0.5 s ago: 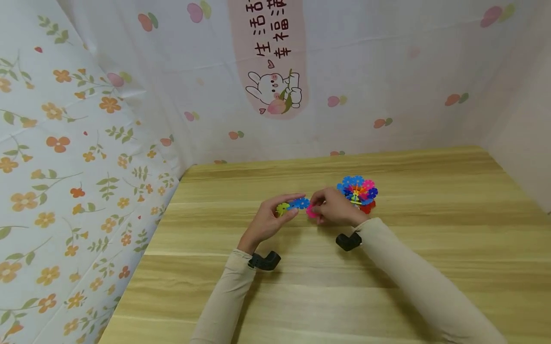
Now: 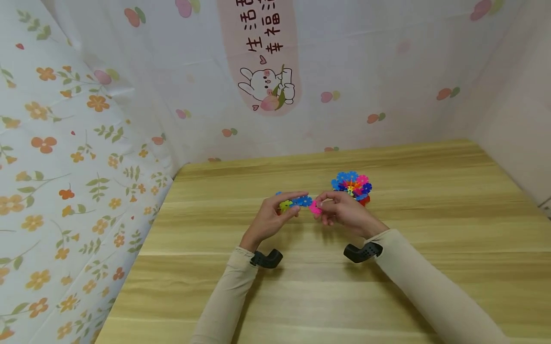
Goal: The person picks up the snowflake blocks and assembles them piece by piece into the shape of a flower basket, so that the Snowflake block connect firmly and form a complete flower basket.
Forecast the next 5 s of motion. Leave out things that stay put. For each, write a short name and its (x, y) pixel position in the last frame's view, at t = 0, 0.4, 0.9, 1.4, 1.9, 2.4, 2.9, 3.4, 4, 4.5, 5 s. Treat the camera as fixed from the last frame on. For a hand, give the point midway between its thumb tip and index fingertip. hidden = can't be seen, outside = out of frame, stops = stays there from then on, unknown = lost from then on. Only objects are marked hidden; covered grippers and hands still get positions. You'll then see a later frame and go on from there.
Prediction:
curved chain of snowflake blocks (basket handle): (297, 203) (298, 205) (299, 209) (287, 200) (282, 196) (283, 197) (286, 202) (292, 206) stops
pink snowflake block: (315, 207) (316, 210) (316, 213) (304, 203) (295, 198) (297, 199) (299, 203) (305, 209) (306, 211) stops
purple snowflake block: hidden hidden (292, 198) hidden hidden hidden (306, 209) (317, 209) stops
left hand: (305, 202) (309, 206) (310, 209) (299, 200) (292, 195) (294, 196) (299, 203) (307, 209) (309, 213) stops
right hand: (319, 205) (319, 207) (318, 210) (305, 200) (296, 196) (297, 201) (310, 209) (320, 211) (320, 214) stops

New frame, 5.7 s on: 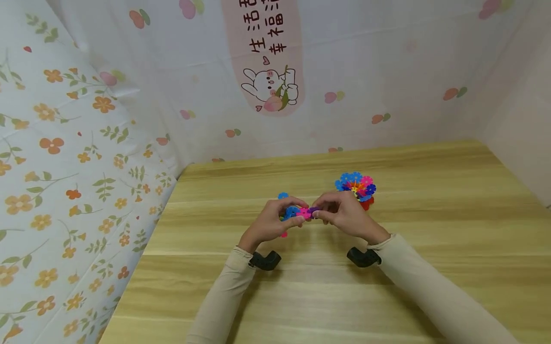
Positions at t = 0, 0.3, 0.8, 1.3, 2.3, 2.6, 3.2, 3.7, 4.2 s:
curved chain of snowflake blocks (basket handle): (292, 212) (289, 211) (274, 195) (275, 191) (285, 198) (287, 199) (288, 201) (279, 195) (270, 192)
pink snowflake block: (304, 214) (299, 216) (282, 191) (285, 191) (294, 195) (298, 196) (300, 198) (288, 191) (277, 187)
purple snowflake block: (314, 211) (309, 213) (292, 196) (295, 191) (304, 194) (308, 194) (309, 197) (298, 189) (287, 183)
pink snowflake block: (288, 208) (288, 208) (288, 208) (287, 206) (318, 202) (319, 203) (318, 204) (308, 195) (298, 189)
left hand: (309, 214) (304, 212) (289, 193) (291, 191) (303, 194) (307, 195) (308, 199) (298, 191) (287, 183)
right hand: (316, 214) (311, 212) (296, 194) (290, 207) (320, 199) (323, 199) (322, 200) (316, 197) (295, 207)

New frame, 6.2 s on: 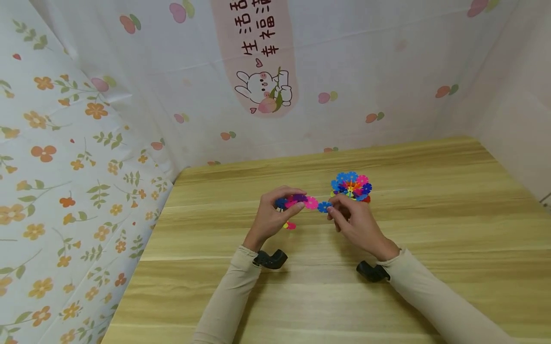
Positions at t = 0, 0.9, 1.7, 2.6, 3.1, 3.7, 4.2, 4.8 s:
curved chain of snowflake blocks (basket handle): (283, 204) (291, 208) (306, 186) (289, 190) stops
pink snowflake block: (290, 203) (298, 204) (315, 186) (297, 191) stops
purple snowflake block: (300, 198) (306, 199) (324, 186) (305, 193) stops
blue snowflake block: (324, 206) (326, 207) (338, 202) (310, 206) stops
left hand: (308, 200) (313, 200) (294, 216) (276, 213) (277, 211) (274, 202) (321, 190) (342, 189)
right hand: (330, 211) (333, 211) (340, 203) (315, 205) (313, 204) (320, 205) (360, 184) (362, 186)

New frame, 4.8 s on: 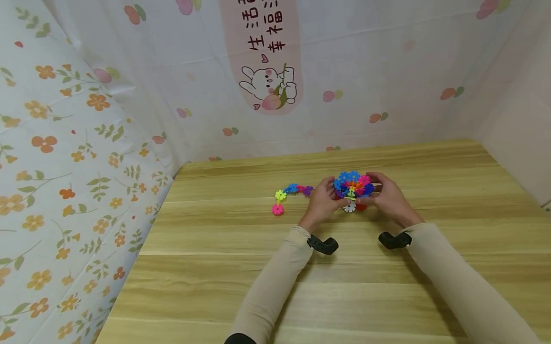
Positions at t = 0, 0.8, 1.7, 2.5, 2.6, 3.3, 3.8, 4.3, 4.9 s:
curved chain of snowflake blocks (basket handle): (293, 188) (293, 188) (293, 188) (295, 187) (297, 182) (308, 193) (307, 199) stops
pink snowflake block: (301, 189) (301, 189) (301, 189) (303, 188) (305, 184) (318, 197) (318, 201) stops
purple snowflake block: (308, 191) (308, 191) (308, 191) (311, 190) (313, 187) (328, 200) (328, 203) (327, 201) (325, 206)
pink snowflake block: hidden (313, 197) (313, 197) (315, 196) (316, 195) (332, 208) stops
blue snowflake block: (316, 204) (316, 204) (316, 204) (317, 203) (318, 201) (336, 215) stops
multicolored snowflake block basket body: (353, 190) (323, 225) (310, 229) stops
left hand: (345, 189) (315, 224) (297, 227) (282, 208) (282, 206) (286, 216) stops
right hand: (365, 186) (336, 224) (326, 217) (324, 203) (325, 202) (341, 216) stops

